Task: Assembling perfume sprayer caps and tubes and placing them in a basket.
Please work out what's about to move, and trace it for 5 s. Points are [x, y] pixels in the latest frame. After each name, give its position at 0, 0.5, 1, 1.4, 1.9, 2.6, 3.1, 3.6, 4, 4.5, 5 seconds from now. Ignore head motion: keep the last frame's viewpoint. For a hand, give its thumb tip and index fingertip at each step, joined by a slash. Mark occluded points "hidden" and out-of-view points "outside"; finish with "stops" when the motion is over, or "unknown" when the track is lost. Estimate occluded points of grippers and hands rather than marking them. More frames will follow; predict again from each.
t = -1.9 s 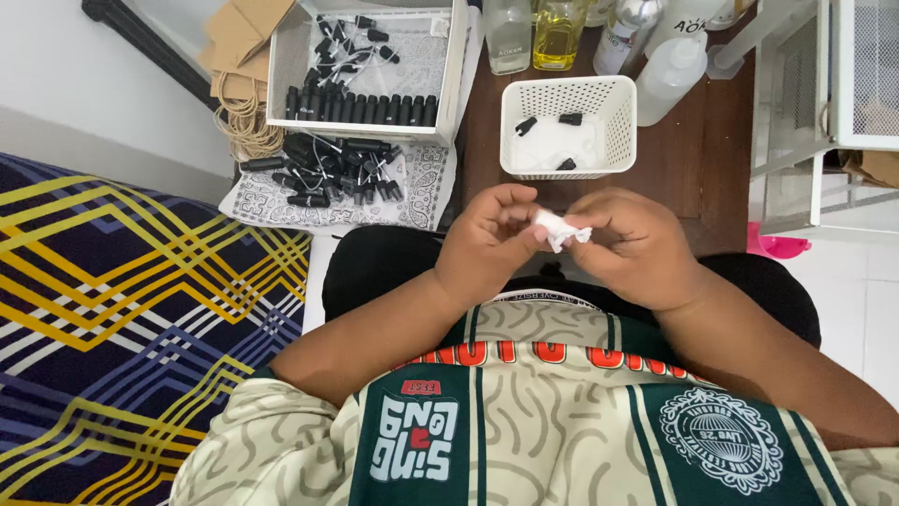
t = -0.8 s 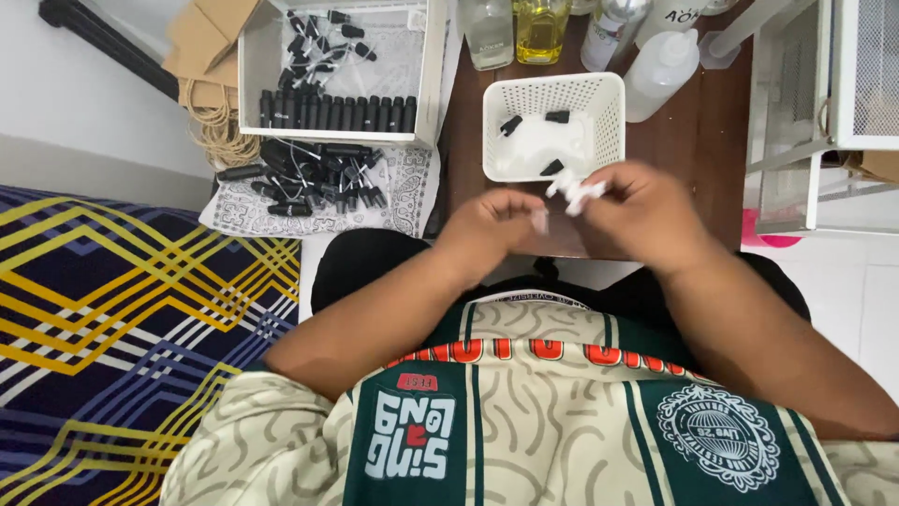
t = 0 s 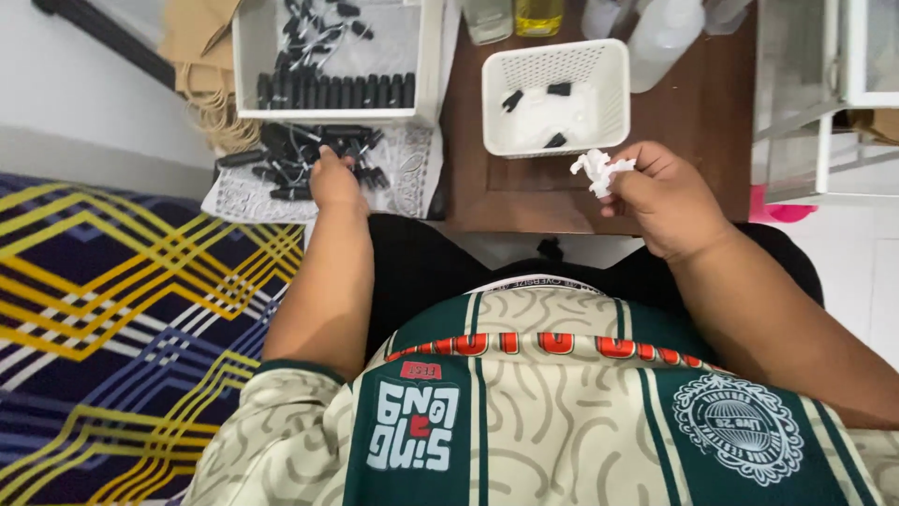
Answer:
crumpled white tissue: [601, 170] [574, 182] [575, 172] [581, 157] [565, 167] [556, 199] [622, 159] [570, 204] [662, 142] [562, 211] [614, 149]
black sprayer pump: [371, 175] [382, 167] [377, 157] [383, 155] [466, 228] [496, 248] [515, 261] [515, 266] [514, 270] [508, 247] [502, 226]
thin white dip tube: hidden hidden hidden [390, 134] [436, 161] [546, 223] [538, 182] [554, 229] [545, 188] [565, 181] [636, 104]
left hand: [326, 146]/[351, 158] [393, 170]/[375, 170] [390, 163]/[379, 166] [393, 155]/[400, 159] [483, 174]/[486, 182] [538, 233]/[530, 242] [526, 214]/[528, 224] [547, 237]/[540, 245] [531, 223]/[529, 234] [537, 223]/[538, 236] [515, 236]/[515, 191]
right hand: [608, 181]/[609, 170] [584, 192]/[584, 178] [584, 185]/[581, 161] [587, 168]/[579, 145] [569, 179]/[564, 147] [557, 205]/[551, 197] [622, 154]/[620, 143] [561, 211]/[564, 207] [651, 138]/[658, 132] [537, 214]/[538, 223] [603, 138]/[603, 142]

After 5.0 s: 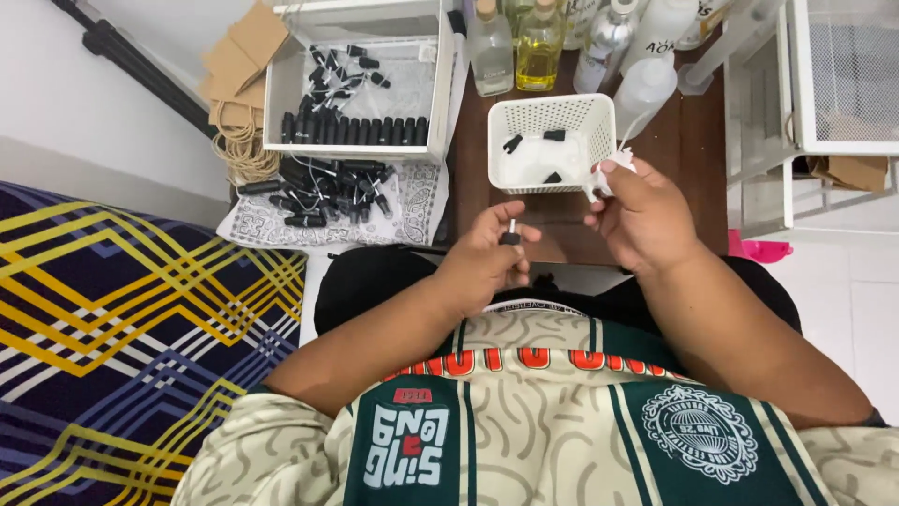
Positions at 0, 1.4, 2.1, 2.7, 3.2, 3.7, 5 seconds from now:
crumpled white tissue: [610, 173] [543, 267] [569, 244] [596, 219] [587, 223] [586, 225] [569, 243]
black sprayer pump: [510, 240] [514, 219] [532, 231] [488, 179] [460, 188] [407, 198] [449, 204]
thin white dip tube: [628, 135] [548, 236] hidden hidden hidden hidden hidden
small clear plastic cap: hidden hidden [549, 233] [598, 197] [589, 196] [585, 195] [568, 218]
left hand: [520, 252]/[520, 212] [525, 228]/[504, 195] [520, 214]/[522, 236] [480, 188]/[489, 174] [446, 181]/[472, 175] [393, 186]/[405, 188] [435, 184]/[454, 190]
right hand: [600, 163]/[600, 168] [522, 238]/[530, 256] [521, 247]/[545, 242] [583, 207]/[578, 188] [572, 207]/[570, 196] [572, 203]/[571, 194] [566, 217]/[554, 193]

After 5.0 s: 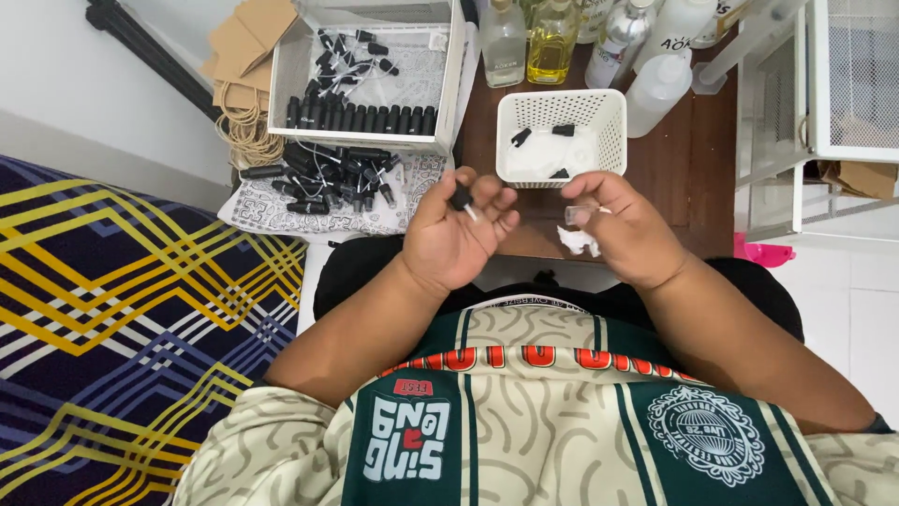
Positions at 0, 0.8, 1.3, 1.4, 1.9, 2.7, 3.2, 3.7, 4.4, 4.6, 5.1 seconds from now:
crumpled white tissue: [577, 240] [525, 223] [534, 226] [545, 225] [556, 227] [557, 231] [581, 208] [645, 203] [629, 209] stops
black sprayer pump: [461, 197] [505, 207] [505, 209] [513, 211] [541, 226] [539, 230] [524, 205] [508, 186] [547, 153] stops
left hand: [447, 176]/[466, 182] [502, 188]/[507, 194] [507, 199]/[513, 205] [528, 205]/[529, 209] [532, 213]/[525, 230] [531, 219]/[525, 222] [523, 209]/[521, 194] [500, 191]/[497, 186] [481, 169]/[493, 168] [510, 188]/[505, 181] [449, 182]/[454, 188]
right hand: [576, 214]/[564, 189] [526, 234]/[526, 208] [520, 237]/[529, 221] [529, 238]/[538, 220] [544, 236]/[554, 223] [543, 242]/[552, 229] [583, 206]/[588, 197] [652, 192]/[649, 197] [634, 199]/[641, 199] stops

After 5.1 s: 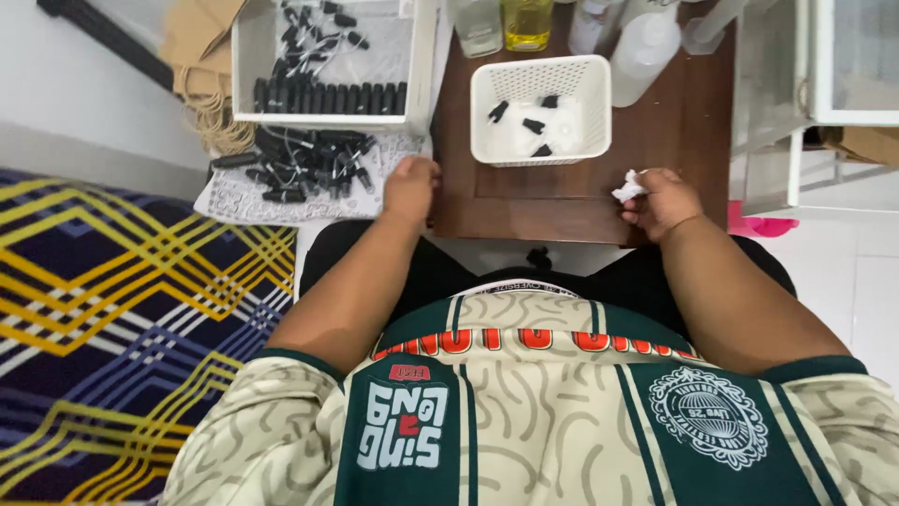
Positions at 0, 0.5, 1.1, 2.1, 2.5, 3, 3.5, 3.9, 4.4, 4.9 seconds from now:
crumpled white tissue: [629, 187] [633, 187] [650, 176] hidden hidden hidden [586, 284] [571, 302] [610, 235] [575, 253]
black sprayer pump with dip tube: [364, 177] [362, 165] [386, 158] [530, 257] [536, 264] [517, 278] [444, 269] [484, 307] [476, 284] [464, 307]
small clear plastic cap: hidden hidden [406, 166] [549, 235] [557, 245] [568, 243] [581, 241] [553, 266] [532, 272] [524, 279]
left hand: [430, 163]/[436, 169] [385, 177]/[377, 174] [399, 171]/[399, 138] [531, 257]/[510, 245] [535, 258]/[507, 261] [527, 287]/[505, 272] [504, 273]/[502, 236] [546, 287]/[555, 257] [533, 282]/[539, 265] [535, 288]/[539, 254]
right hand: [634, 177]/[643, 174] [638, 176]/[646, 173] [662, 153]/[659, 162] [541, 242]/[543, 233] [549, 256]/[547, 233] [522, 274]/[544, 268] [597, 252]/[559, 239] [584, 271]/[553, 275] [617, 251]/[636, 227] [555, 273]/[565, 221]

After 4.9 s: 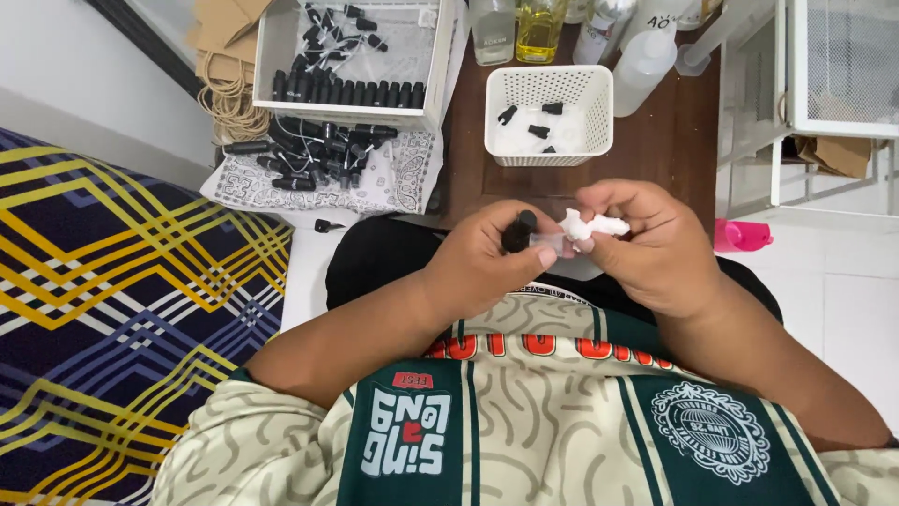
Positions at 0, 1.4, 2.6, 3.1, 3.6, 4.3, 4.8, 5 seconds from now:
crumpled white tissue: [591, 226] [576, 234] [572, 234] [575, 231] [576, 231] [575, 227] [568, 232] [565, 234]
small clear plastic cap: [548, 245] [553, 237] [557, 231] [559, 225] [560, 228] [559, 222] [552, 229] [550, 233]
left hand: [559, 251]/[561, 223] [559, 243]/[557, 218] [568, 239]/[568, 213] [556, 229]/[558, 179] [564, 235]/[561, 212] [547, 220]/[546, 209] [557, 242]/[548, 220] [554, 239]/[552, 216]
right hand: [572, 245]/[582, 198] [570, 246]/[564, 226] [585, 240]/[579, 227] [580, 239]/[589, 218] [582, 236]/[584, 220] [578, 236]/[587, 222] [574, 237]/[581, 226] [573, 242]/[579, 224]

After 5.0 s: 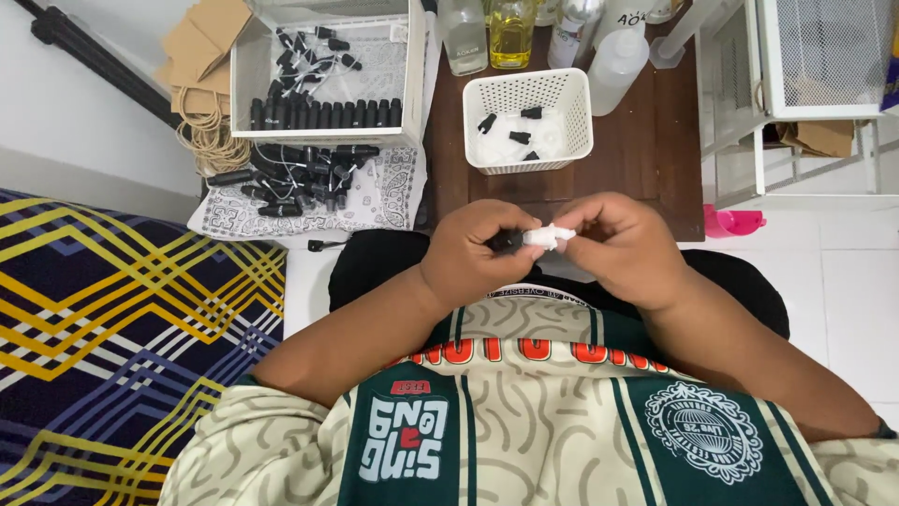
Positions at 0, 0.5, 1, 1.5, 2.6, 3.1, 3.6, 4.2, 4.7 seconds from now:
crumpled white tissue: [552, 236] [577, 216] [550, 225] [543, 195] [555, 213] [554, 214] [555, 211] [515, 232] [511, 243]
black sprayer pump with dip tube: [504, 240] [494, 225] [485, 202] [420, 185] [421, 198] [428, 201] [432, 199] [483, 204] [486, 205]
small clear plastic cap: [535, 238] [528, 222] [537, 194] hidden hidden hidden hidden hidden hidden
left hand: [540, 243]/[536, 220] [530, 235]/[524, 208] [486, 224]/[501, 188] [419, 170]/[425, 178] [403, 183]/[418, 186] [413, 185]/[430, 186] [413, 182]/[437, 182] [493, 197]/[493, 200] [494, 196]/[504, 202]
right hand: [560, 243]/[565, 225] [591, 211]/[579, 198] [543, 190]/[541, 213] [535, 165]/[544, 184] [551, 184]/[558, 204] [549, 187]/[554, 205] [555, 181]/[552, 201] [522, 240]/[510, 219] [505, 244]/[503, 244]

